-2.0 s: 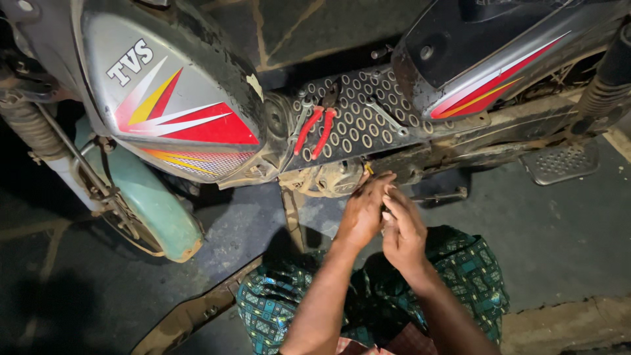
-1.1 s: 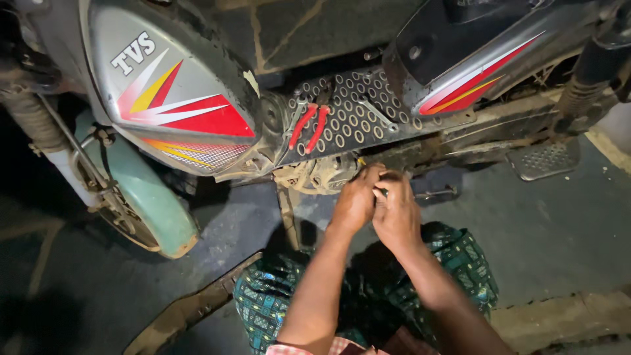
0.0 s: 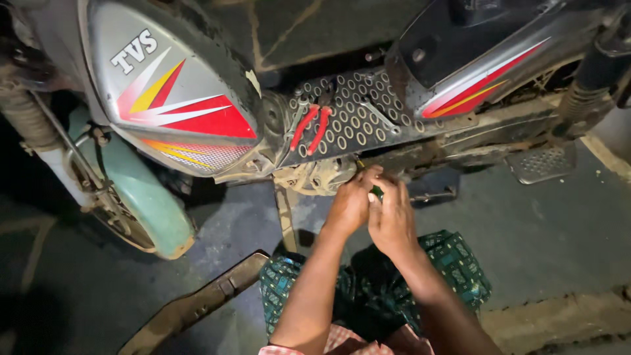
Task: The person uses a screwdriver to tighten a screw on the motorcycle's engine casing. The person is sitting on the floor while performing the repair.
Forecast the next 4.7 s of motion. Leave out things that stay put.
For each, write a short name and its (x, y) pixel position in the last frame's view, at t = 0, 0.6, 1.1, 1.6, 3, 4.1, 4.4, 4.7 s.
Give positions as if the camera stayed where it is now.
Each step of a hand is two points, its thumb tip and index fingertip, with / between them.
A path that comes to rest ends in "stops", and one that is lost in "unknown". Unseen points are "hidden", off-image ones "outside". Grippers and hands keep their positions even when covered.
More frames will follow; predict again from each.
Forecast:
green-handled screwdriver: (376, 190) (363, 182) (382, 171) (391, 178) (400, 157) (380, 194) stops
left hand: (371, 194)/(378, 168) (364, 184)/(369, 158) (388, 179)/(382, 157) (386, 182)/(389, 159) (387, 164)/(389, 139) (382, 190)/(383, 168) stops
right hand: (372, 196)/(377, 178) (358, 183)/(360, 168) (377, 172)/(384, 160) (374, 181)/(394, 171) (391, 155)/(393, 148) (380, 201)/(381, 186) (367, 201)/(386, 189) (379, 195)/(379, 186)

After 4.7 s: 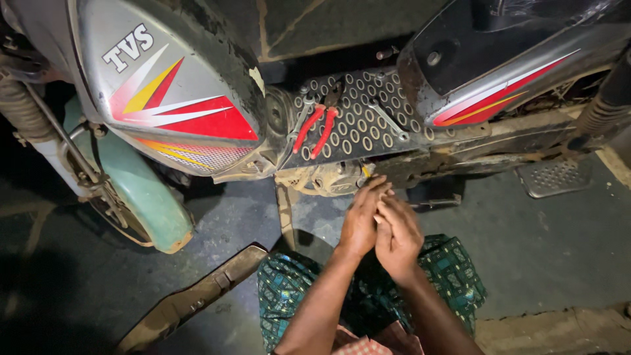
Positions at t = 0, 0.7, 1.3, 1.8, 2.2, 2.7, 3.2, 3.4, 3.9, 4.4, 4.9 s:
green-handled screwdriver: (379, 210) (369, 200) (370, 202) (371, 199) (370, 199) (375, 192) (384, 172) (383, 166) (378, 161) (387, 164) (378, 163)
left hand: (385, 207)/(386, 184) (374, 206)/(372, 180) (380, 203)/(381, 177) (374, 194)/(377, 172) (374, 198)/(378, 172) (370, 190)/(377, 161) (374, 183)/(381, 153) (380, 179)/(381, 152) (378, 176)/(373, 148) (371, 174)/(377, 154) (377, 177)/(376, 148)
right hand: (381, 213)/(382, 204) (372, 211)/(372, 200) (373, 205)/(369, 192) (374, 203)/(374, 184) (376, 204)/(372, 189) (372, 194)/(379, 183) (384, 176)/(396, 168) (387, 166)/(390, 154) (385, 164)/(387, 147) (367, 164)/(389, 163) (380, 164)/(387, 152)

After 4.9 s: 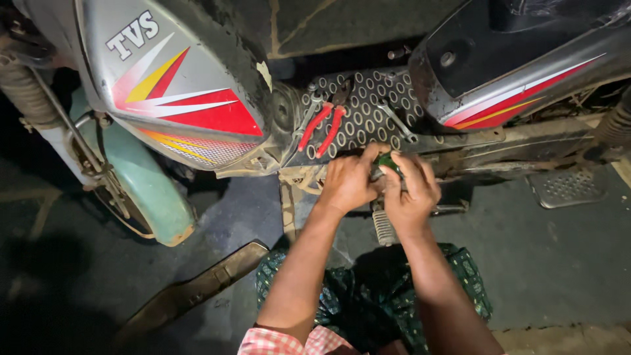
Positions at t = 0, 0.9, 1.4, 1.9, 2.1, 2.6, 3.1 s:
green-handled screwdriver: (385, 163) (394, 174) (391, 173) (392, 173) (389, 170) (382, 165) (401, 175)
left hand: (384, 177)/(384, 148) (376, 179)/(378, 165) (374, 180)/(382, 158) (376, 178)/(382, 154) (378, 176)/(377, 155) (379, 180)/(382, 152) (384, 181)/(389, 147)
right hand: (388, 164)/(395, 152) (376, 158)/(390, 165) (373, 158)/(387, 165) (375, 158)/(389, 166) (368, 159)/(385, 160) (386, 167)/(391, 154) (384, 162)/(398, 166)

